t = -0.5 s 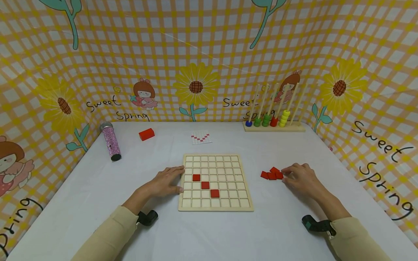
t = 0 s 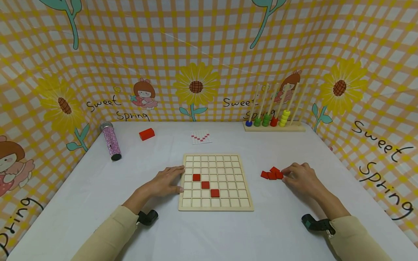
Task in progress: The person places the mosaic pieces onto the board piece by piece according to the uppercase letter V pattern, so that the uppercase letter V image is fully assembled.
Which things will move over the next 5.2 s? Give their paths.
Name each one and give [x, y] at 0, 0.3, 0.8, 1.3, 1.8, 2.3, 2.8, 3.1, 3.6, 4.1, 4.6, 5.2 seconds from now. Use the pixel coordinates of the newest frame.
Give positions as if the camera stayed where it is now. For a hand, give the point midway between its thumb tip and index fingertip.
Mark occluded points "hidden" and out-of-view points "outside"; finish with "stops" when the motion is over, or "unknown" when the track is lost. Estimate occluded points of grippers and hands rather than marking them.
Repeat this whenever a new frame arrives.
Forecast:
red square mosaic tile: [279, 175] [279, 175] [275, 174] [265, 174] [252, 176] [239, 178] [225, 178] [218, 177] [207, 176] [199, 174] [194, 171] [191, 171]
right hand: [293, 175] [292, 175] [288, 174] [278, 175] [266, 177] [253, 178] [239, 178] [232, 178] [221, 177] [213, 175] [208, 172] [205, 170]

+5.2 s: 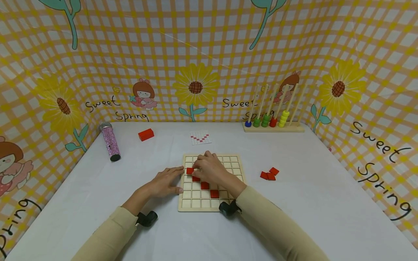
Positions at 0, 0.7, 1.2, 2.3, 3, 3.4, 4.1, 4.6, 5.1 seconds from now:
right hand: [205, 171] [202, 171] [202, 170] [206, 167] [218, 167] [229, 168] [254, 171] [264, 172] [271, 172]

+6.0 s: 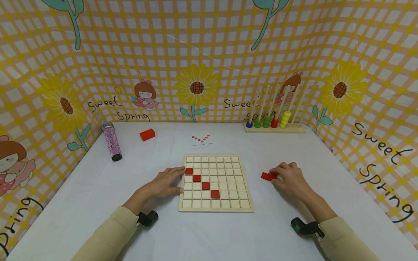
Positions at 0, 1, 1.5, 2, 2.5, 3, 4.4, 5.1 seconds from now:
red square mosaic tile: [270, 177] [269, 175] [260, 177] [248, 181] [240, 184] [231, 185] [223, 186] [224, 186]
right hand: [281, 175] [280, 175] [271, 177] [259, 180] [249, 183] [242, 184] [233, 185] [234, 184]

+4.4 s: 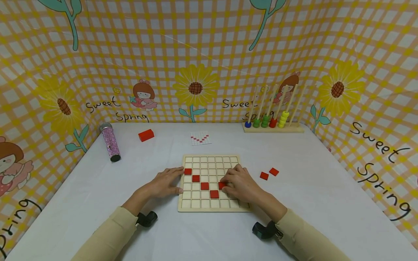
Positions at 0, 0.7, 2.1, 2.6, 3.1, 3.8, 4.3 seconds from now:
right hand: [232, 185] [233, 184] [255, 175] [267, 173] [273, 174] [277, 176] [277, 176]

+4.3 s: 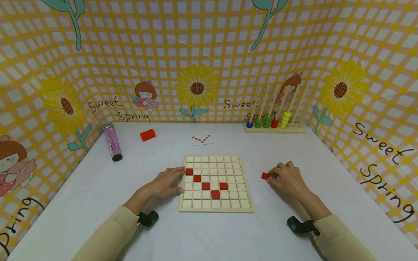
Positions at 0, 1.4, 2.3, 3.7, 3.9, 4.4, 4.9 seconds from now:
red square mosaic tile: [265, 175] [253, 177] [240, 178] [231, 178] stops
right hand: [279, 177] [266, 177] [252, 178] [244, 177] [244, 177] [244, 177] [251, 175]

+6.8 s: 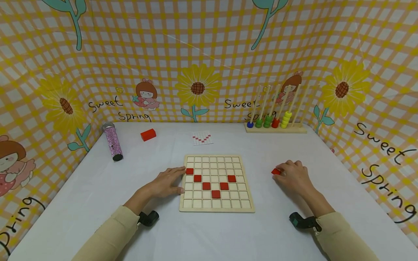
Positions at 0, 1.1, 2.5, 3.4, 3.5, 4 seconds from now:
red square mosaic tile: [276, 172] [276, 171] [260, 171] [246, 171] [245, 171] [241, 171]
right hand: [285, 172] [289, 173] [273, 171] [260, 170] [259, 170] [255, 170]

